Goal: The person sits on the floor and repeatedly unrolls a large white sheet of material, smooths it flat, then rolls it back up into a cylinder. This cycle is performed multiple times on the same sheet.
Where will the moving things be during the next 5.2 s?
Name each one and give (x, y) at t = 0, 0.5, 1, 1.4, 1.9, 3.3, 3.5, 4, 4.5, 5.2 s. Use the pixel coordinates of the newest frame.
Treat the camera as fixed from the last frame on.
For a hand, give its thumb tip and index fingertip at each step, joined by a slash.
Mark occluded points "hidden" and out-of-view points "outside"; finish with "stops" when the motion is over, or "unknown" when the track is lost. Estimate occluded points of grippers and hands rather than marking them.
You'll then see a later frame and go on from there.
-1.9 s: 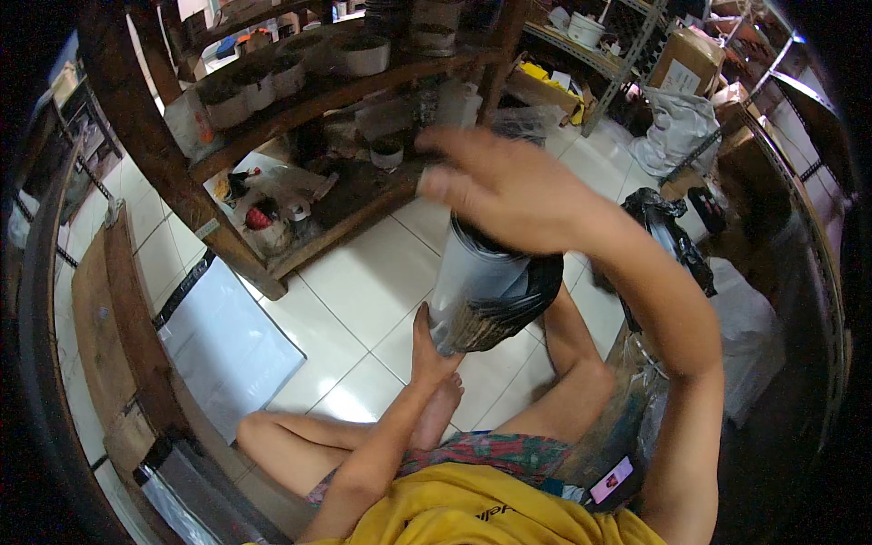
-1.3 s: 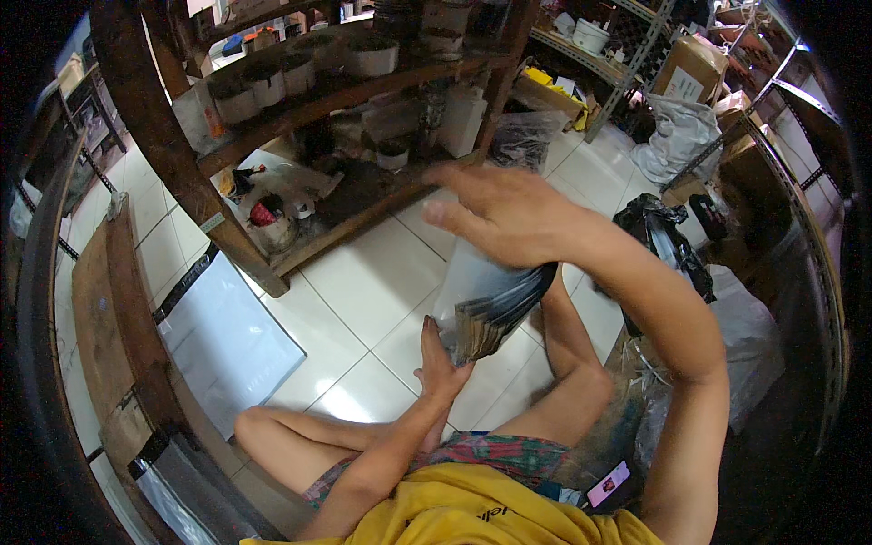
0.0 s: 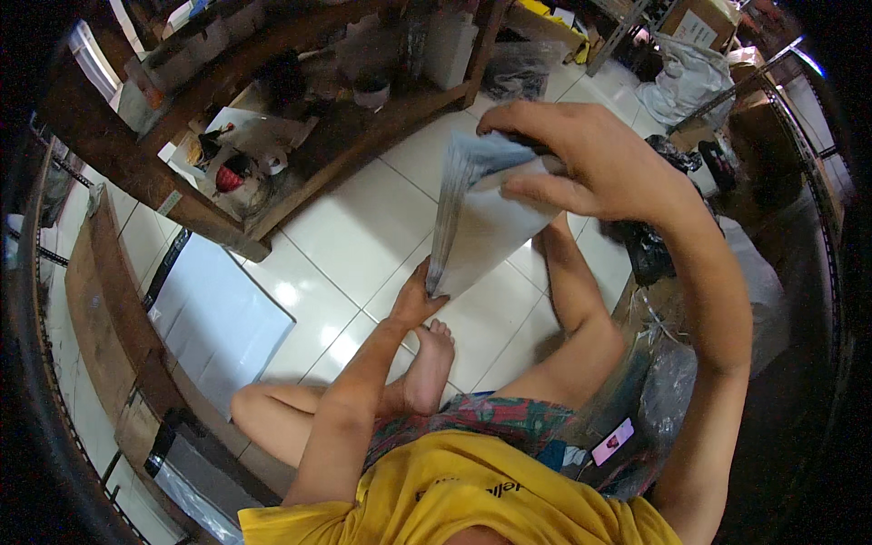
stack of white plastic mailer bags with black strip: (484, 215) (494, 234) (503, 225) (497, 216) (499, 227) (521, 220) (523, 227) (513, 230) (521, 233) (536, 226)
left hand: (446, 304)/(427, 257) (458, 305)/(436, 253) (460, 297)/(443, 253) (473, 286)/(452, 242) (479, 292)/(445, 235) (474, 295)/(444, 240) (483, 297)/(443, 247) (480, 298)/(450, 249) (486, 302)/(464, 255) (493, 295)/(481, 260)
right hand: (517, 195)/(488, 123) (448, 125)/(464, 98) (448, 111)/(464, 97) (472, 109)/(484, 104) (452, 89)/(459, 82) (567, 173)/(560, 145) (576, 188)/(557, 144) (567, 197)/(536, 162) (566, 199)/(530, 146) (611, 223)/(640, 135)

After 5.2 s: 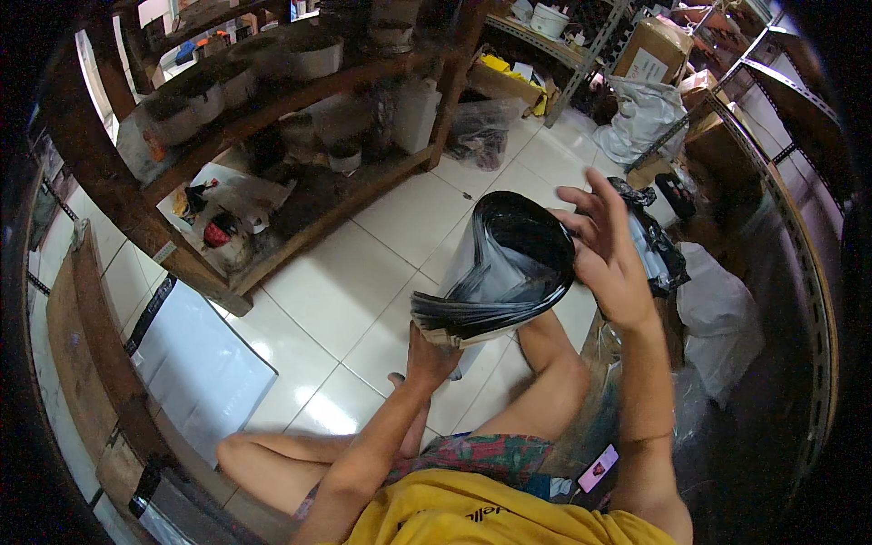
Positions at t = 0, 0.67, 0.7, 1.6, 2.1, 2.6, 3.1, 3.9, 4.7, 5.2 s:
stack of white plastic mailer bags with black strip: (496, 275) (432, 292) (429, 293) (430, 336) (409, 341) (418, 334) (415, 335) (418, 334) (415, 328) (426, 325)
left hand: (463, 342)/(450, 311) (433, 311)/(402, 267) (430, 311)/(401, 267) (432, 352)/(416, 341) (345, 335)/(327, 325) (362, 346)/(356, 340) (384, 369)/(353, 363) (381, 368)/(369, 365) (407, 385)/(407, 395) (347, 302)/(326, 288)
right hand: (555, 265)/(580, 185) (447, 278)/(459, 256) (442, 280)/(452, 261) (464, 339)/(469, 334) (468, 336)/(474, 321) (476, 311)/(473, 292) (468, 278)/(461, 263) (460, 277)/(458, 264) (454, 266)/(455, 250) (510, 343)/(521, 341)

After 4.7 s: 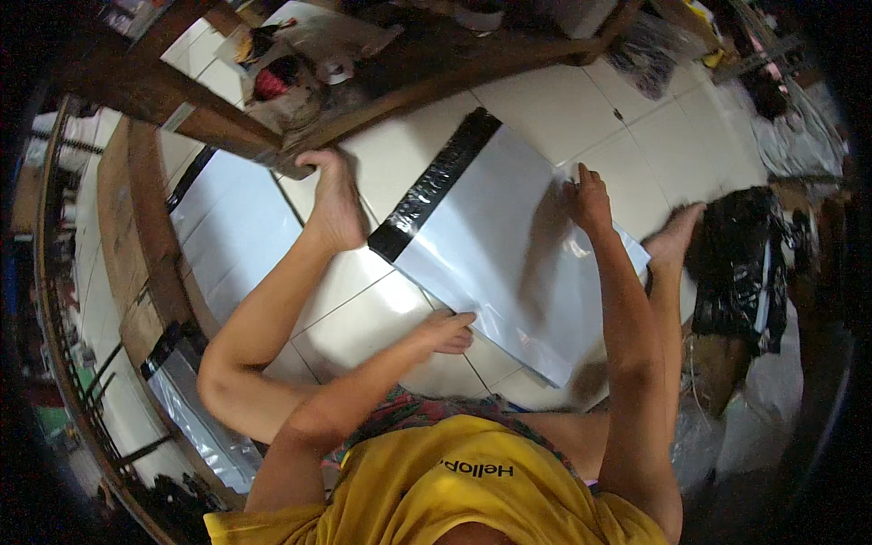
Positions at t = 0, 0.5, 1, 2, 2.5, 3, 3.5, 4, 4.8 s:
stack of white plastic mailer bags with black strip: (504, 245) (517, 243) (515, 245) (538, 212) (500, 236) (474, 235) (481, 233) (463, 234) (454, 208)
left hand: (470, 312)/(465, 318) (433, 187)/(410, 163) (438, 181)/(436, 178) (407, 189)/(407, 178) (393, 237)/(386, 228) (405, 233)/(399, 228) (421, 237)/(426, 234) (436, 230)/(431, 231) (470, 245)/(439, 223)
right hand: (573, 187)/(581, 169) (596, 299)/(606, 300) (594, 300)/(601, 299) (654, 188)/(652, 177) (592, 228)/(597, 212) (536, 242)/(556, 214) (544, 246)/(557, 215) (494, 242)/(515, 217) (474, 210)/(487, 191)

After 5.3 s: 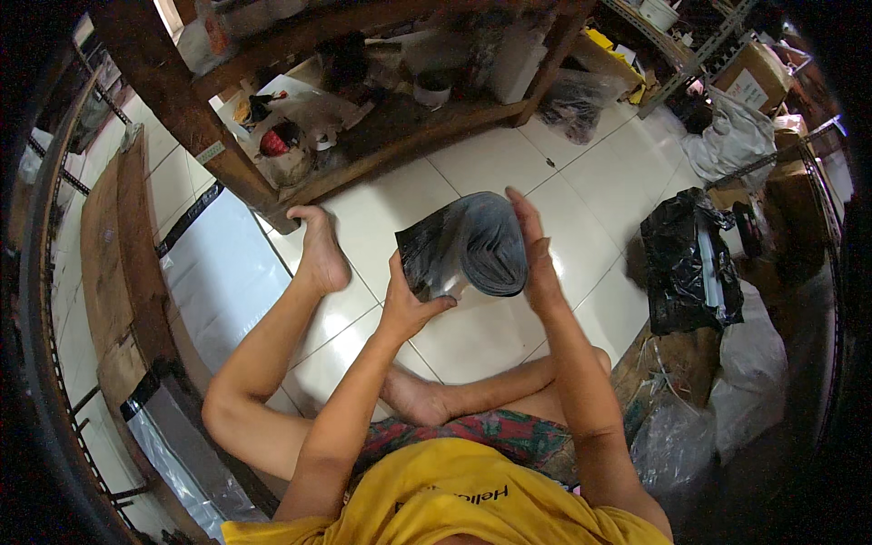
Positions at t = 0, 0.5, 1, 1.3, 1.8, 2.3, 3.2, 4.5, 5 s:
stack of white plastic mailer bags with black strip: (466, 249) (424, 250) (418, 252) (442, 256) (447, 259) (461, 255) (463, 234) (472, 267) (462, 273)
left hand: (454, 304)/(405, 244) (442, 310)/(411, 255) (441, 316)/(421, 259) (442, 302)/(411, 243) (445, 301)/(428, 253) (438, 292)/(421, 240) (413, 268)/(416, 270) (390, 280)/(391, 283) (374, 285)/(374, 291)
right hand: (525, 230)/(498, 195) (395, 265)/(405, 168) (386, 286)/(382, 171) (409, 241)/(418, 145) (403, 210)/(406, 117) (447, 205)/(462, 133) (482, 269)/(494, 253) (481, 286)/(474, 266) (561, 253)/(567, 248)

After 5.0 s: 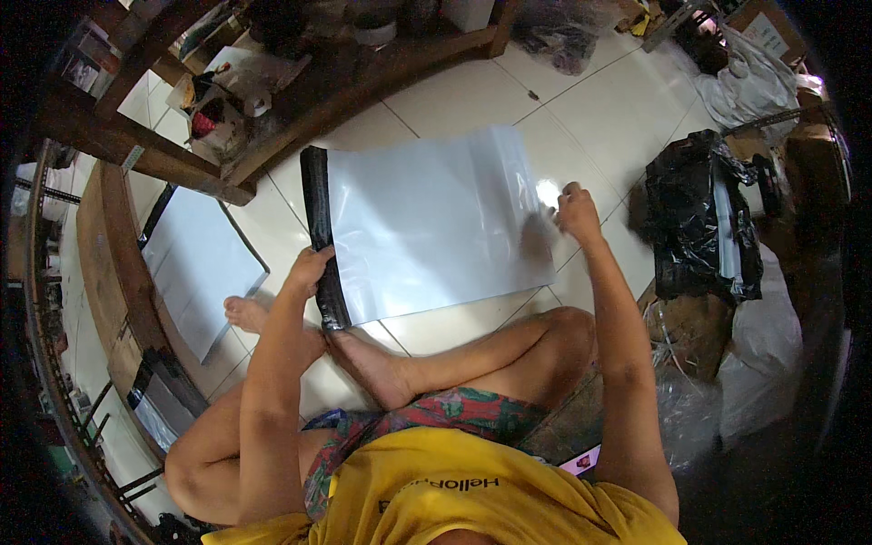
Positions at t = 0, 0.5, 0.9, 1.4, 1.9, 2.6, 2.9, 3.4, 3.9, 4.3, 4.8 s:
left hand: (335, 247)/(339, 253) (329, 239)/(309, 229) (318, 242)/(311, 234) (323, 241)/(304, 227) (321, 248)/(299, 234) (438, 270)/(416, 236) (395, 274)/(368, 243) (395, 278)/(367, 248) (494, 173)/(473, 143) (392, 179)/(363, 156) (400, 180)/(377, 154)
right hand: (549, 200)/(558, 194) (523, 204)/(538, 209) (527, 204)/(539, 210) (523, 209)/(538, 204) (493, 264)/(507, 221) (504, 264)/(506, 226) (505, 243)/(509, 207) (473, 186)/(485, 144) (481, 181)/(487, 140) (483, 176)/(495, 141) (482, 172)/(498, 136)

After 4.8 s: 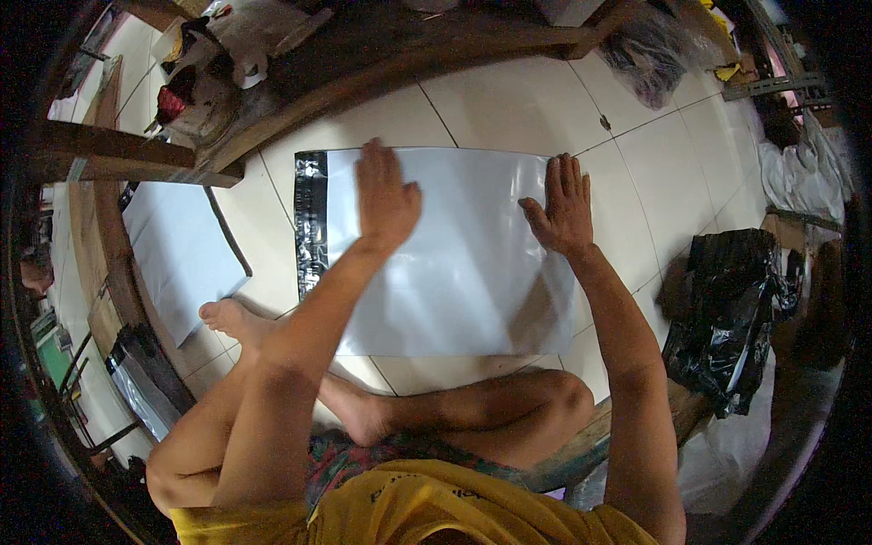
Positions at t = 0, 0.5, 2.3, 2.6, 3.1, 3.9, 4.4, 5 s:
left hand: (427, 186)/(405, 148) (452, 197)/(423, 157) (469, 306)/(454, 264) (454, 326)/(441, 283) (427, 354)/(429, 330) (394, 322)/(396, 316) (338, 317)/(343, 302) (324, 289)/(313, 266)
right hand: (527, 200)/(558, 161) (532, 197)/(559, 160) (506, 319)/(523, 276) (506, 319)/(521, 276) (474, 344)/(468, 326) (518, 323)/(510, 304) (559, 313)/(556, 305) (566, 301)/(573, 278)

